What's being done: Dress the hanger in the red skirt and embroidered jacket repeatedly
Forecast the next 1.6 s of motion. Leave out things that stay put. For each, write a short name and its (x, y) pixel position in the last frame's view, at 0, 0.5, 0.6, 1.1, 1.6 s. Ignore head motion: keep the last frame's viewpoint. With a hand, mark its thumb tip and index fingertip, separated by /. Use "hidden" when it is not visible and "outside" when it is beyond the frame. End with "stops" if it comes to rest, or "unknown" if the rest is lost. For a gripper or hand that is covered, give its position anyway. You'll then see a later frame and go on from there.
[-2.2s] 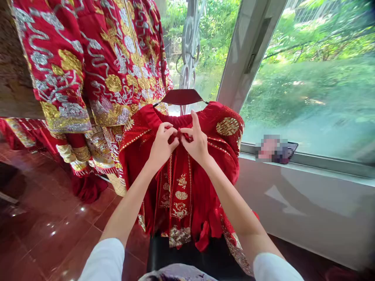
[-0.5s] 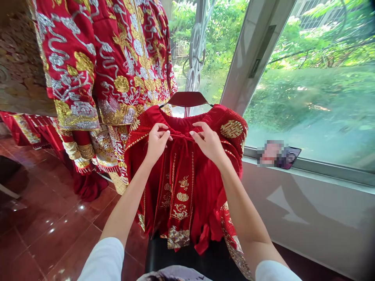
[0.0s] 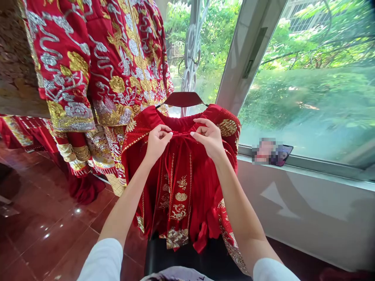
left hand: (172, 134)/(170, 132) (172, 131)/(168, 132) (171, 131)/(167, 132) (156, 115)/(156, 106) (145, 101)/(139, 116)
right hand: (192, 132)/(193, 121) (196, 128)/(197, 121) (196, 129)/(198, 121) (219, 114)/(220, 102) (227, 107)/(223, 116)

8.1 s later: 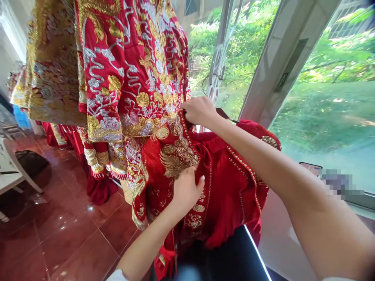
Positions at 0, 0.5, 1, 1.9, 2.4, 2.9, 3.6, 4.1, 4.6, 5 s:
red jacket with gold phoenix embroidery: (167, 168) (162, 172) (168, 173) (168, 170) (164, 160) (161, 158) (160, 154) (160, 153) (161, 153) (163, 151)
left hand: (196, 174)/(194, 167) (182, 123)/(179, 119) (191, 122)/(189, 119) (216, 113)/(224, 108) (221, 111)/(224, 110) (234, 111)/(228, 113) (228, 101)/(229, 105) (239, 99)/(229, 105) (238, 99)/(228, 105) (243, 99)/(230, 104)
right hand: (188, 112)/(185, 113) (189, 106)/(181, 106) (210, 130)/(208, 134) (215, 123)/(213, 130) (233, 124)/(228, 123) unknown

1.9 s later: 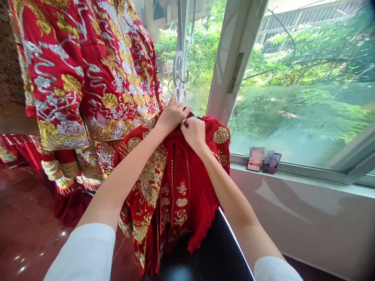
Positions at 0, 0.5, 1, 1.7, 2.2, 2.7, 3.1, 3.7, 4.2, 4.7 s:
red jacket with gold phoenix embroidery: (145, 172) (140, 162) (136, 161) (136, 157) (136, 157) (138, 157) (139, 154) (152, 148) (160, 157) (175, 163)
left hand: (182, 114)/(189, 109) (186, 112)/(189, 111) (195, 112)/(192, 113) (191, 103)/(193, 106) (199, 102)/(192, 107) (198, 101)/(192, 107) (202, 101)/(194, 106) (198, 96)/(195, 104) (217, 143)/(225, 127) (203, 159)/(205, 158)
right hand: (183, 123)/(182, 129) (197, 123)/(194, 122) unknown

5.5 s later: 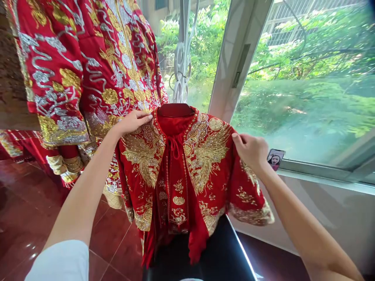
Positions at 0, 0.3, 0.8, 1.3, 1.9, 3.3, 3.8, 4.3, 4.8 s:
red jacket with gold phoenix embroidery: (182, 164) (180, 165) (178, 164) (178, 161) (179, 155) (177, 156) (177, 156) (178, 157) (177, 154)
left hand: (155, 117)/(150, 124) (160, 114)/(153, 121) (161, 107)/(158, 115) (150, 120)/(145, 119) (155, 176)/(155, 175) (152, 203)/(150, 202) (171, 197)/(174, 194) (152, 215)/(152, 220) (165, 221)/(164, 225)
right hand: (233, 132)/(235, 143) (192, 110)/(198, 119) (189, 107)/(192, 116) (212, 124)/(211, 116) (195, 173)/(206, 159) (190, 188)/(192, 183) (167, 185)/(166, 183) (194, 215)/(205, 211) (182, 224)/(183, 216)

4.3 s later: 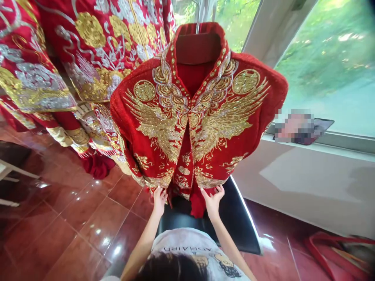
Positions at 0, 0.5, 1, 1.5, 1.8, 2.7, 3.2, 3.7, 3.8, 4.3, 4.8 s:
red jacket with gold phoenix embroidery: (189, 129) (187, 125) (186, 127) (187, 125) (187, 126) (188, 126) (190, 130) (187, 132) (186, 131) (186, 135) (187, 139)
left hand: (161, 185)/(161, 189) (174, 192)/(173, 195) (180, 196)/(176, 191) (182, 194)/(177, 186) (182, 196)/(176, 188) (181, 195)/(176, 192) (182, 194)/(178, 191) (181, 189)/(178, 185) (181, 189)/(178, 184) (179, 186)/(175, 181) (180, 184)/(176, 180)
right hand: (203, 187)/(214, 183) (192, 196)/(192, 188) (189, 199)/(190, 191) (189, 198)/(190, 195) (187, 195)/(187, 193) (182, 193)/(185, 200) (185, 181)/(187, 188) (183, 169)/(187, 178) (181, 167)/(183, 175) (182, 162)/(181, 162) (192, 103)/(192, 98)

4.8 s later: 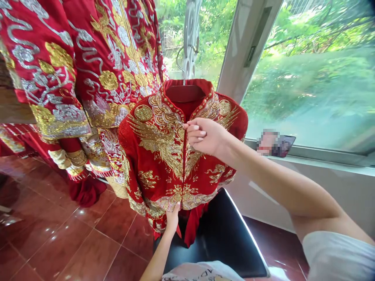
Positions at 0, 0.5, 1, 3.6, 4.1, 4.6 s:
red pleated skirt with drawstring: (189, 225) (189, 225) (189, 225) (189, 225) (189, 177) (183, 175)
red jacket with gold phoenix embroidery: (183, 156) (185, 153) (185, 154) hidden hidden (253, 257)
left hand: (179, 201)/(175, 198) (159, 163)/(160, 154) (127, 109)/(130, 121) unknown
right hand: (186, 128)/(186, 125) (233, 110)/(233, 96) (242, 102)/(238, 117) unknown

